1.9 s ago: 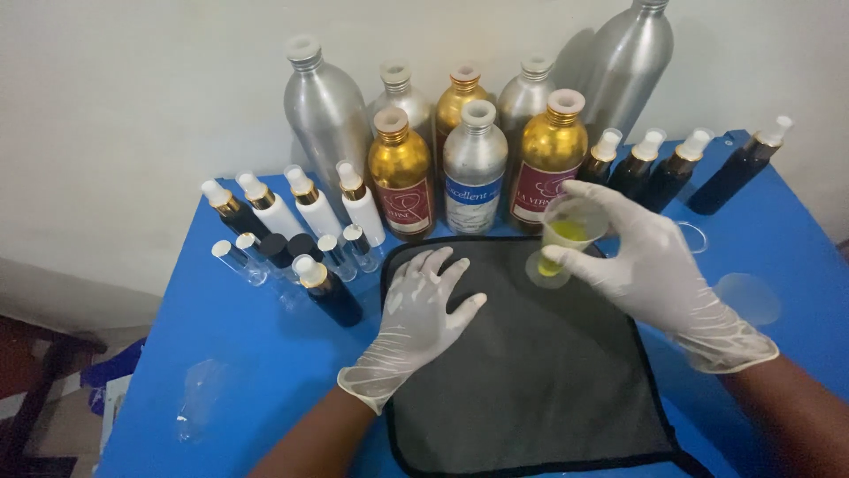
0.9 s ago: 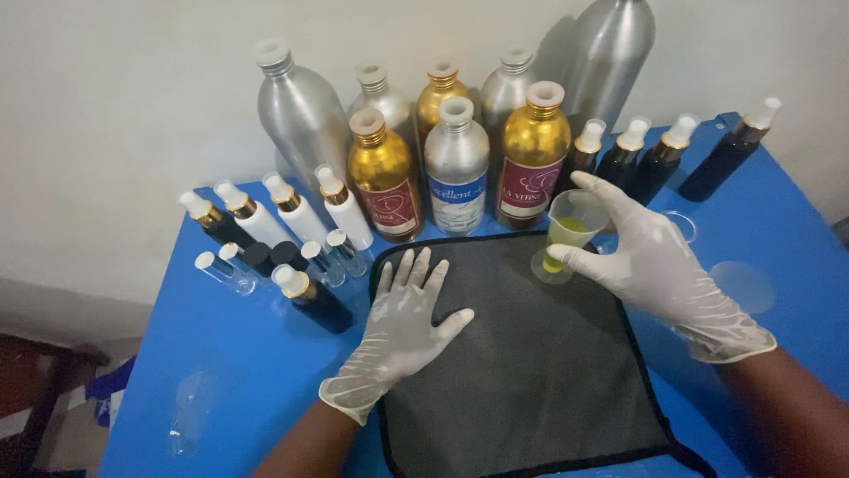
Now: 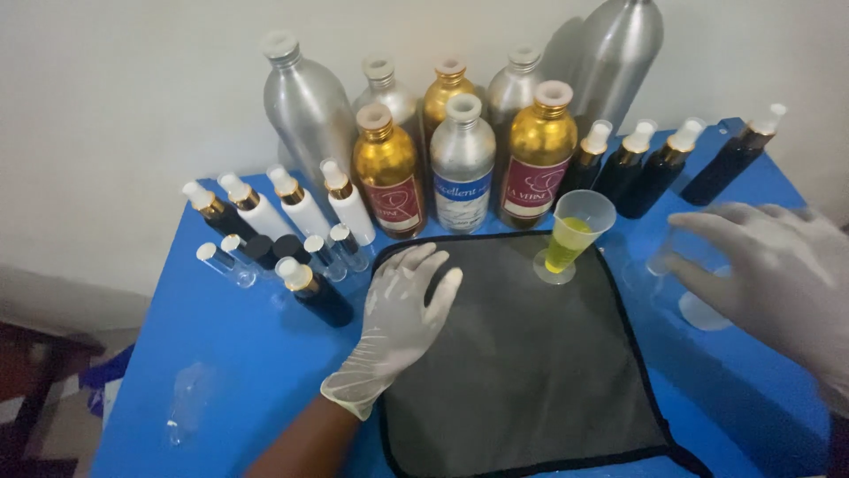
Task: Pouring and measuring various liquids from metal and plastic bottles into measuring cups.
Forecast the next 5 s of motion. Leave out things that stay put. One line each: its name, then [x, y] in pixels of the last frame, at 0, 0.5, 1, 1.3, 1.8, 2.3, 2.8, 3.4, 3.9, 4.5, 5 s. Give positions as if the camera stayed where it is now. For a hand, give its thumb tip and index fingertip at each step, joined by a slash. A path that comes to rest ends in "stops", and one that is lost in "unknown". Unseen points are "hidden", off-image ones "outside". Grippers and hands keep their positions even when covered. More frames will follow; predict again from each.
small clear stemmed measuring cup: [679, 252] [472, 283] [450, 277] [479, 277] [479, 278] [490, 275] stops
silver metal bottle with blue label: [462, 167] [462, 167] [462, 167] [462, 167] [462, 167] [462, 167] [458, 176] [458, 188] [424, 244] [409, 257] [409, 260]
white plastic bottle cap: [463, 105] [463, 105] [463, 105] [463, 105] [463, 105] [463, 105] hidden hidden hidden [407, 210] [405, 219]
left hand: [459, 281]/[441, 254] [434, 260]/[428, 244] [411, 251]/[412, 227] [417, 257]/[416, 232] [418, 253]/[418, 233] [416, 252]/[417, 234] [416, 251]/[417, 233] [432, 262]/[405, 223] [457, 288]/[384, 211] [456, 283]/[381, 218] [453, 280]/[380, 215]
right hand: [668, 275]/[683, 225] [480, 287]/[471, 249] [459, 273]/[460, 237] [490, 275]/[502, 248] [491, 272]/[507, 249] [430, 112]/[442, 62] [448, 131]/[464, 118] [453, 129]/[461, 95] [410, 204]/[415, 179] [378, 236]/[415, 209] [409, 247]/[381, 216]

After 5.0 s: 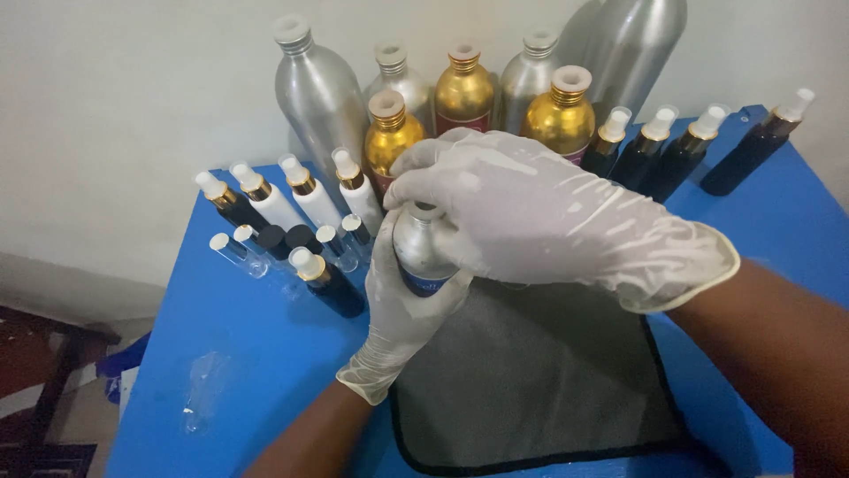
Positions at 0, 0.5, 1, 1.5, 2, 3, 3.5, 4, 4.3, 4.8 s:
small clear stemmed measuring cup: [517, 266] [517, 266] [517, 266] [517, 266] [517, 266] [517, 266] [531, 266] [601, 288] [631, 285] [623, 280]
silver metal bottle with blue label: [426, 251] [423, 252] [423, 252] [423, 251] [432, 246] [433, 246] [430, 246] [438, 252] [445, 248] [429, 248]
white plastic bottle cap: [424, 208] hidden hidden hidden [468, 344] [507, 379] stops
left hand: [470, 272]/[397, 205] [468, 271]/[399, 204] [467, 273]/[399, 211] [465, 275]/[396, 207] [471, 273]/[399, 203] [471, 272]/[402, 202] [472, 276]/[399, 204] [475, 281]/[399, 207] [481, 282]/[404, 208] [478, 279]/[417, 228]
right hand: [429, 237]/[400, 206] [417, 219]/[423, 191] [450, 250]/[399, 221] [441, 246]/[397, 204] [475, 372]/[478, 352] [518, 291]/[532, 248] [518, 291]/[516, 271] [544, 318]/[548, 309] [546, 324]/[549, 308] [550, 319]/[548, 290]

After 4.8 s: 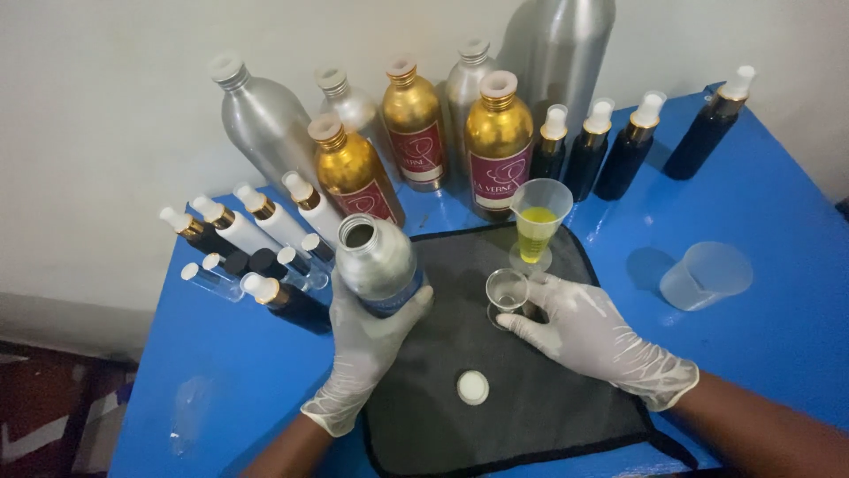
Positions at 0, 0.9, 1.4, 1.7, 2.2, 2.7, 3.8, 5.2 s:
small clear stemmed measuring cup: [507, 296] [533, 284] [523, 290] [496, 297] [508, 294] [519, 297] [510, 299] [517, 302]
silver metal bottle with blue label: [379, 267] [421, 302] [428, 308] [433, 306] [438, 304] stops
left hand: [428, 293]/[368, 248] [439, 356]/[386, 260] [431, 364]/[399, 264] [427, 361]/[399, 261] [426, 360]/[406, 259] [423, 361]/[406, 256] stops

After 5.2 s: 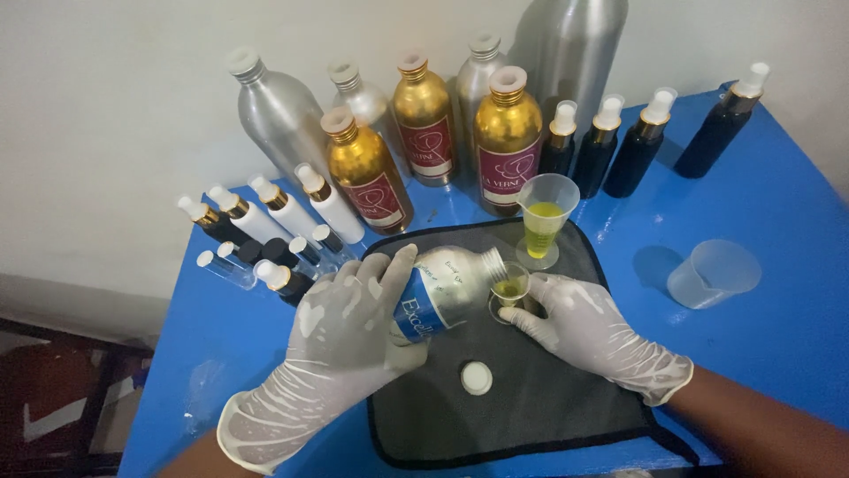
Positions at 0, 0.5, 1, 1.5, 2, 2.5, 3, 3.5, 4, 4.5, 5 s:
silver metal bottle with blue label: [439, 292] [438, 292] [439, 293] [438, 293] [439, 293] [440, 295] [441, 294] [441, 295] [446, 292] [409, 259] [411, 271]
left hand: [417, 351]/[410, 241] [419, 350]/[409, 238] [418, 352]/[409, 241] [419, 353]/[408, 242] [419, 352]/[411, 241] [420, 352]/[412, 244] [421, 353]/[412, 243] [423, 355]/[414, 245] [430, 349]/[414, 245] [452, 303]/[392, 230] [455, 309]/[405, 246]

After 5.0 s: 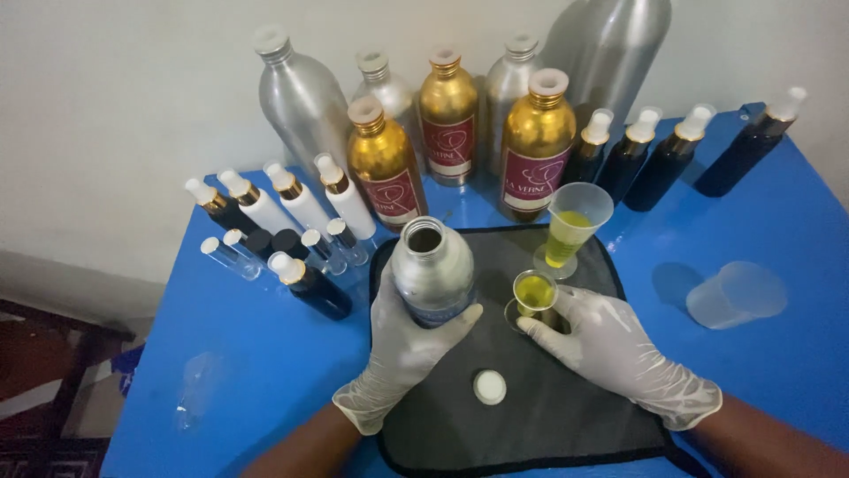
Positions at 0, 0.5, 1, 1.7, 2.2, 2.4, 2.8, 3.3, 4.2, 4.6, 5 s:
silver metal bottle with blue label: [432, 272] [442, 278] [445, 279] [448, 279] [449, 278] [449, 281] [442, 283] [442, 283] [442, 282] [442, 268] [456, 203]
white plastic bottle cap: [490, 386] [490, 386] [463, 336] [405, 227] [416, 241] [416, 255] [418, 237] [420, 236] [423, 239] [431, 217] [451, 136]
left hand: [476, 314]/[427, 246] [476, 321]/[422, 244] [467, 323]/[420, 246] [470, 322]/[413, 243] [472, 323]/[416, 243] [472, 322]/[414, 245] [471, 322]/[418, 245] [470, 322]/[421, 245] [473, 322]/[418, 243] [476, 329]/[406, 237] [470, 308]/[400, 236]
right hand: [520, 328]/[535, 313] [545, 350]/[558, 322] [505, 416]/[470, 386] [416, 258]/[410, 228] [419, 271]/[430, 247] [430, 276]/[405, 244] [402, 263]/[429, 218] [398, 268]/[440, 224] [416, 275]/[442, 238] [411, 248]/[437, 217] [444, 164]/[461, 137]

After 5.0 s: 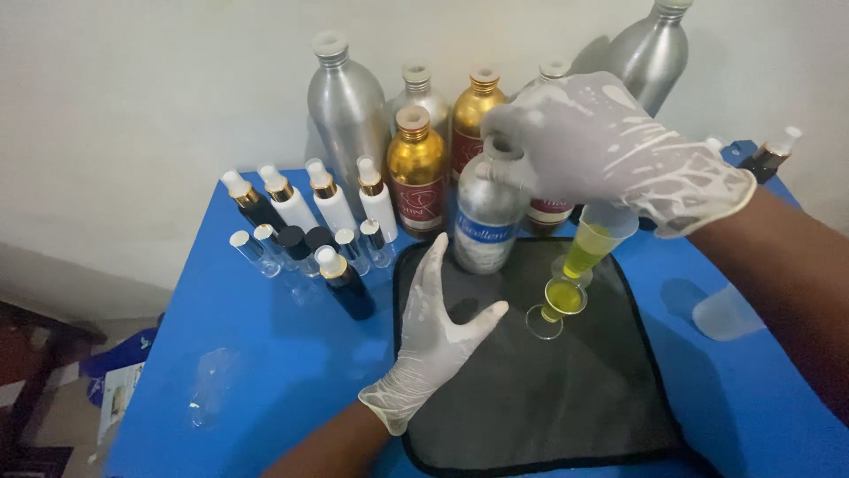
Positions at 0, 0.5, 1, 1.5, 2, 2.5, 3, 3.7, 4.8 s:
small clear stemmed measuring cup: [558, 304] [558, 304] [558, 304] [558, 304] [558, 304] [552, 301] [476, 268] [439, 262] [444, 263]
silver metal bottle with blue label: [488, 208] [487, 178] [487, 175] stops
white plastic bottle cap: [501, 143] [496, 117] [495, 112] stops
translucent plastic beaker: [726, 316] [726, 316] [726, 316] [726, 316] [726, 316] [726, 316] [726, 316] [598, 324] [519, 290]
left hand: [503, 308]/[439, 235] [498, 308]/[449, 241] [498, 310]/[458, 248] [495, 310]/[477, 271] [564, 343]/[540, 278] [587, 324]/[561, 302] [513, 289]/[494, 276] [462, 276]/[444, 273] [463, 281]/[443, 272]
right hand: [498, 168]/[513, 144] [507, 140]/[506, 115] [487, 129]/[502, 114] [501, 279]/[508, 247] [563, 418]/[560, 390] [579, 417]/[577, 390] [710, 329]/[768, 274] [587, 355]/[591, 290] [602, 331]/[625, 282]

